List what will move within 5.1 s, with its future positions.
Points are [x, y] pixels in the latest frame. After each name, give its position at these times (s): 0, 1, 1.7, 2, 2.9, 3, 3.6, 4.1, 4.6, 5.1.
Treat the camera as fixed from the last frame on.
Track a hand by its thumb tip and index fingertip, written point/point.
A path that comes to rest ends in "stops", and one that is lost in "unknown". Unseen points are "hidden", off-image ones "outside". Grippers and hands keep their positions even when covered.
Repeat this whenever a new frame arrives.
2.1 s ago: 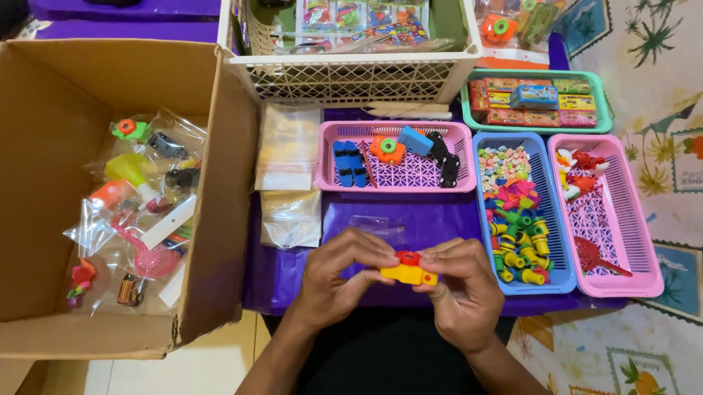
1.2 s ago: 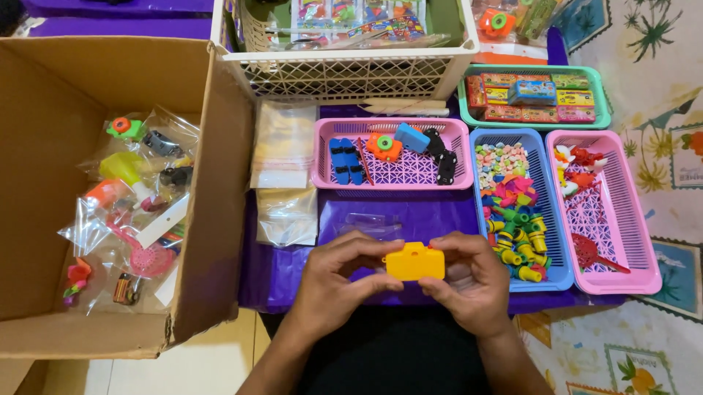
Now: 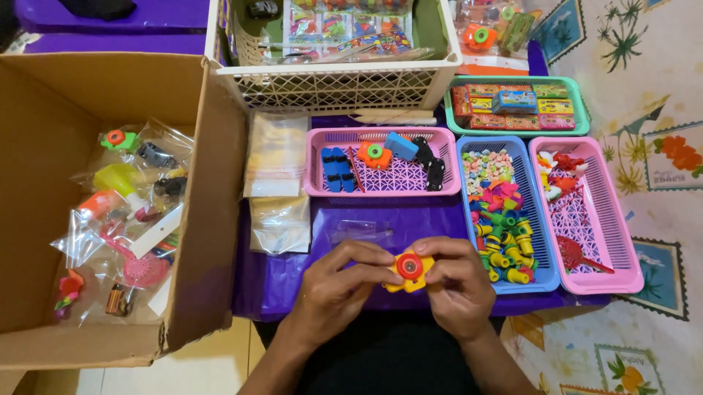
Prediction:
yellow toy camera with red lens: [410, 271] [404, 263] [399, 263] [394, 267] [398, 268] [394, 273] [392, 277] [396, 254] [396, 271] [427, 227]
left hand: [384, 270]/[398, 274] [391, 278]/[374, 239] [386, 267]/[386, 247] [393, 280]/[392, 256] [406, 288]/[394, 260] [404, 285]/[384, 248] [403, 292]/[387, 256] [382, 261]/[391, 245] [397, 282]/[390, 261] [367, 263]/[350, 212]
right hand: [415, 270]/[429, 276] [428, 271]/[427, 245] [412, 273]/[423, 262] [407, 277]/[417, 262] [418, 264]/[406, 254] [405, 268]/[399, 259] [407, 286]/[400, 266] [412, 275]/[413, 242] [411, 276]/[402, 260] [441, 229]/[445, 204]

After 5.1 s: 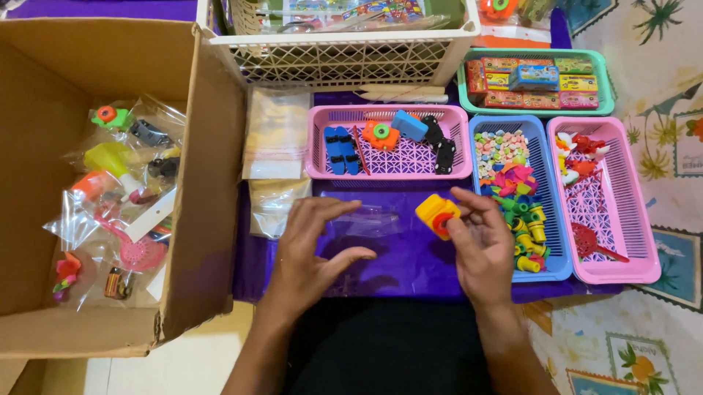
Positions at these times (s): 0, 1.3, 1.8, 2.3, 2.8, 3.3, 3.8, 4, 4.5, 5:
yellow toy camera with red lens: [437, 215] [391, 217] [385, 209] [378, 207] [388, 216] [390, 234] [387, 223] [374, 220] stops
small clear plastic bag: [369, 221] [373, 217] [379, 211] [379, 209] [389, 218] [390, 228] [389, 221] [376, 216] stops
left hand: [374, 253]/[357, 200] [384, 230]/[357, 172] [392, 228]/[361, 175] [387, 222]/[348, 179] [391, 231]/[360, 190] [381, 260]/[364, 221] [378, 248]/[377, 247] [380, 251]/[379, 251] [382, 247]/[380, 244] [383, 250]/[381, 250]
right hand: [453, 218]/[457, 191] [407, 225]/[411, 205] [394, 229]/[403, 234] [388, 241]/[383, 234] [393, 246]/[427, 192] [393, 251]/[413, 209] [390, 242]/[403, 197] [389, 239]/[404, 199] [384, 241]/[379, 215] [379, 234]/[380, 199]

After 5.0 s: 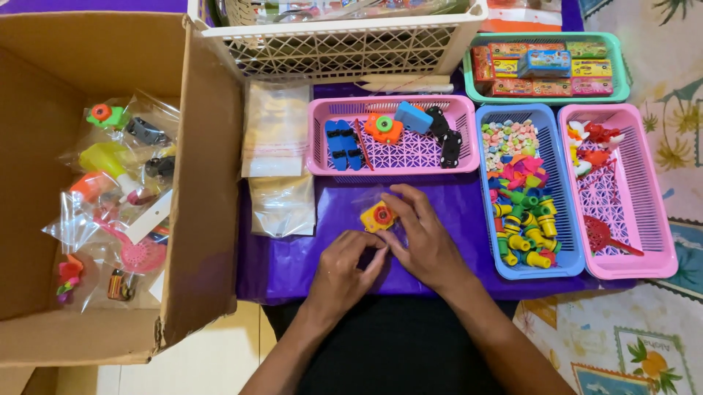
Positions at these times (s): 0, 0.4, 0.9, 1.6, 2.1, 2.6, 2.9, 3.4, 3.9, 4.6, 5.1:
yellow toy camera with red lens: [379, 216] [382, 214] [385, 225] [394, 237] [391, 236] [392, 241] [391, 242] [387, 245] [381, 235] [400, 237] [402, 232]
small clear plastic bag: [377, 213] [383, 217] [392, 231] [394, 236] [394, 235] [395, 236] [394, 238] [391, 242] [390, 232] [398, 219] [400, 214]
left hand: [386, 248]/[384, 248] [372, 236]/[361, 225] [375, 195]/[375, 193] [382, 219]/[383, 212] [379, 203]/[377, 212] [372, 198]/[369, 215] [383, 207]/[379, 211] [378, 213]/[374, 198] [385, 221]/[386, 196] [396, 251]/[390, 218] [395, 246]/[389, 214]
right hand: [382, 231]/[382, 196] [389, 238]/[402, 191] [409, 225]/[407, 222] [415, 220]/[408, 213] [413, 229]/[407, 211] [416, 228]/[411, 213] [413, 229]/[408, 214] [405, 248]/[400, 208] [400, 229]/[398, 220] [426, 237]/[425, 204] [428, 224]/[433, 207]

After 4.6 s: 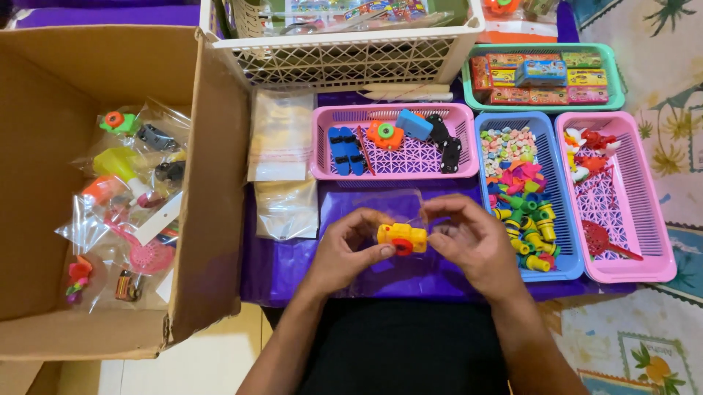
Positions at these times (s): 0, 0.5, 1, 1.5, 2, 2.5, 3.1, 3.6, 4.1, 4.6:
left hand: [398, 253]/[393, 220] [397, 247]/[391, 217] [393, 245]/[386, 214] [383, 222]/[389, 214] [370, 213]/[373, 212] [369, 213]/[370, 212] [364, 213]/[368, 214] [369, 213]/[371, 213] [397, 255]/[384, 208] [396, 263]/[392, 220]
right hand: [427, 239]/[427, 207] [429, 226]/[434, 210] [425, 222]/[425, 225] [436, 221]/[434, 226] [432, 226]/[431, 229] [419, 227]/[421, 229] [422, 226]/[420, 232] [421, 225]/[424, 230] [428, 223]/[430, 231] [428, 226]/[430, 232]

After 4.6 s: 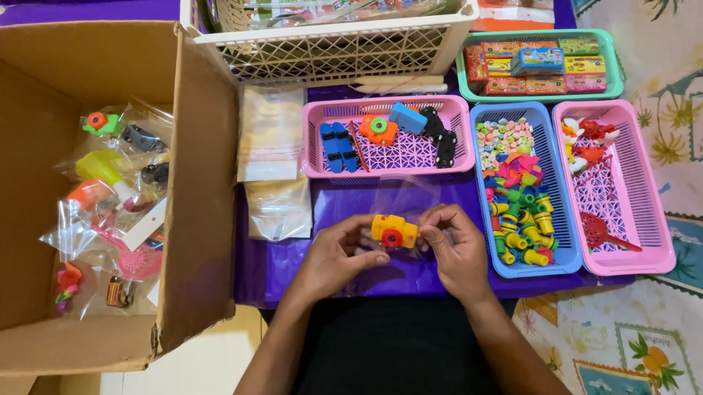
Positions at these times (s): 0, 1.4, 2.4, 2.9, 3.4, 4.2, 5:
yellow toy camera with red lens: [393, 233] [390, 237] [387, 238] [389, 237] [393, 256] [397, 260] [399, 257]
small clear plastic bag: [398, 217] [392, 225] [391, 226] [391, 227] [395, 240] stops
left hand: [392, 261]/[387, 217] [372, 220]/[373, 216] [372, 226]/[371, 215] [368, 219]/[369, 216] [372, 235]/[372, 238] [372, 236]/[366, 244] [377, 242]/[387, 242]
right hand: [424, 223]/[426, 229] [412, 229]/[417, 219] [413, 228]/[417, 226] [420, 219]/[419, 225] [416, 236]/[427, 223] stops

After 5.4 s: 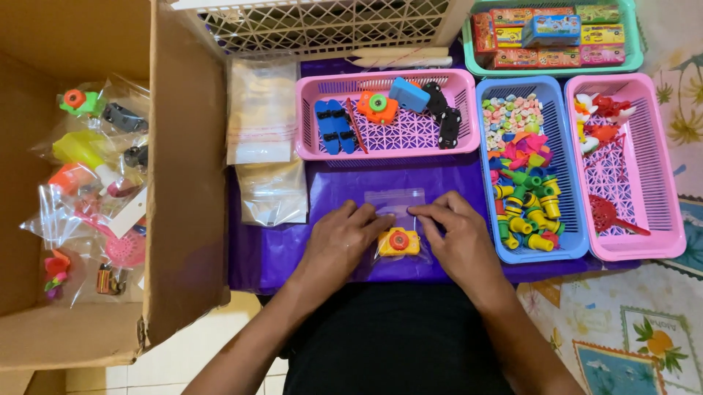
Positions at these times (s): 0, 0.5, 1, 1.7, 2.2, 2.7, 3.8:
small clear plastic bag: [397, 228] [396, 230] [395, 230] [396, 230] [391, 235] [390, 242] [397, 235]
left hand: [375, 230]/[390, 226] [373, 236]/[389, 225] [371, 234]/[388, 223] [362, 243]/[383, 221] [357, 246]/[379, 220] [358, 244]/[377, 226] [361, 246]/[379, 213]
right hand: [422, 217]/[411, 213] [434, 216]/[419, 211] [433, 220]/[400, 217] [443, 221]/[415, 219] [379, 206]/[379, 205] [367, 206]/[374, 207] [386, 190]/[389, 188]

